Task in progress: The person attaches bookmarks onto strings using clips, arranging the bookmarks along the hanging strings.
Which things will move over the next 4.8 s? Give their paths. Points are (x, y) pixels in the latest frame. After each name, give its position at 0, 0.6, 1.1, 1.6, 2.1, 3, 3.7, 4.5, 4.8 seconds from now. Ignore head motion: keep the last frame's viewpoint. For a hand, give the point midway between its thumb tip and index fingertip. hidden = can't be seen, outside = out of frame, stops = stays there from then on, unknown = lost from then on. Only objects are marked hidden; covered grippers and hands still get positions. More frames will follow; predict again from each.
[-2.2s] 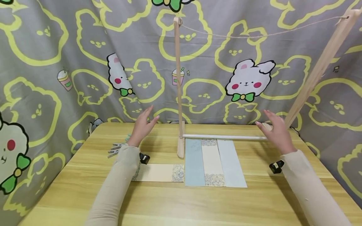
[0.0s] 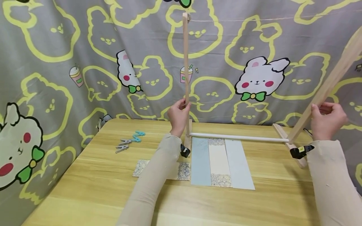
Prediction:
wooden rack with string: (240, 137) (238, 137) (236, 138) (235, 137) (230, 137) (215, 136) (206, 136) (200, 135) (199, 135)
left hand: (189, 100) (188, 100) (185, 100) (184, 102) (177, 102) (161, 102) (151, 103) (144, 102) (144, 101)
right hand: (322, 102) (320, 102) (318, 103) (317, 103) (307, 103) (286, 103) (274, 102) (265, 101) (264, 102)

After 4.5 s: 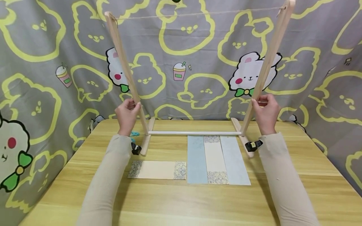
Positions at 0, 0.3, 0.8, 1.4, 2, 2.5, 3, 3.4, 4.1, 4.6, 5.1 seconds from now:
left hand: (137, 101) (137, 100) (136, 100) (137, 100) (134, 104) (127, 116) (121, 128) (114, 139) (109, 148) (109, 150) (109, 151)
right hand: (258, 98) (257, 98) (256, 98) (255, 98) (256, 109) (254, 126) (247, 137) (243, 148) (240, 157) (239, 164) (237, 166)

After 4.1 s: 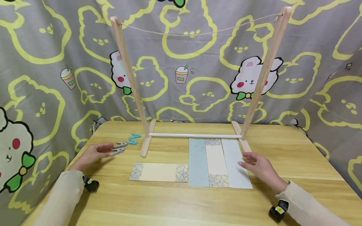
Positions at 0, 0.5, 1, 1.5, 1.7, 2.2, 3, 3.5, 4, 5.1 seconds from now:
right hand: (241, 160) (241, 167) (238, 169) (238, 168) (238, 168) (240, 172) (237, 170) (237, 171) (237, 170) (242, 163)

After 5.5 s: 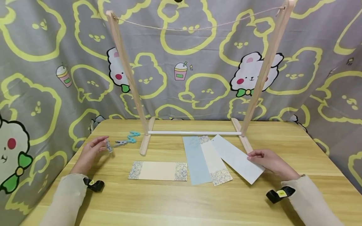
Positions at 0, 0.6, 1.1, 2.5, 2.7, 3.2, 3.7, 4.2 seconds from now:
plain white bookmark: (237, 158) (240, 144) (230, 126) (230, 78) (232, 71) (230, 61) (229, 58) (230, 56)
gray clothespin: (109, 146) (122, 138) (136, 130) (169, 63) (175, 55) (195, 28) (219, 7) (225, 2)
left hand: (107, 140) (118, 134) (134, 124) (169, 56) (176, 46) (196, 12) outside outside
right hand: (249, 159) (257, 148) (246, 134) (242, 95) (243, 89) (241, 81) (238, 78) (237, 75)

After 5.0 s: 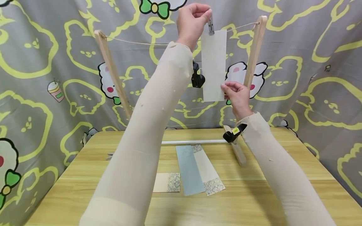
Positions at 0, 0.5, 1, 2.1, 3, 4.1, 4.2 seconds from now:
plain white bookmark: (214, 66) (214, 67) (213, 69) (210, 78) stops
gray clothespin: (211, 24) (212, 33) (210, 36) (211, 45) stops
left hand: (212, 9) (214, 18) (213, 21) (167, 47) (125, 116) (104, 152) (104, 152)
right hand: (222, 84) (222, 85) (222, 86) (217, 93) (221, 112) (217, 152) (216, 153)

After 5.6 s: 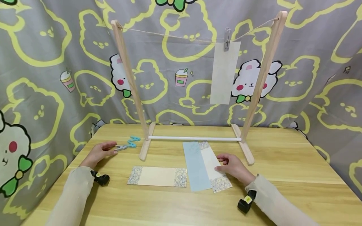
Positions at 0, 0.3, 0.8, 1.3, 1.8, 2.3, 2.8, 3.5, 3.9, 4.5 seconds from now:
cream bookmark with floral ends: (213, 166) (213, 166) (212, 166) (214, 166) (222, 164) (218, 147) (205, 125) (201, 108) (198, 98) (200, 87)
gray clothespin: (120, 148) (121, 148) (121, 148) (121, 145) (115, 136) (129, 132) (145, 128) (155, 105) (161, 88) (178, 63)
left hand: (116, 147) (115, 148) (117, 149) (117, 143) (114, 131) (128, 126) (142, 118) (154, 96) (161, 78) (180, 51)
right hand: (217, 165) (215, 166) (216, 169) (219, 165) (229, 161) (229, 146) (217, 128) (212, 114) (209, 105) (209, 94)

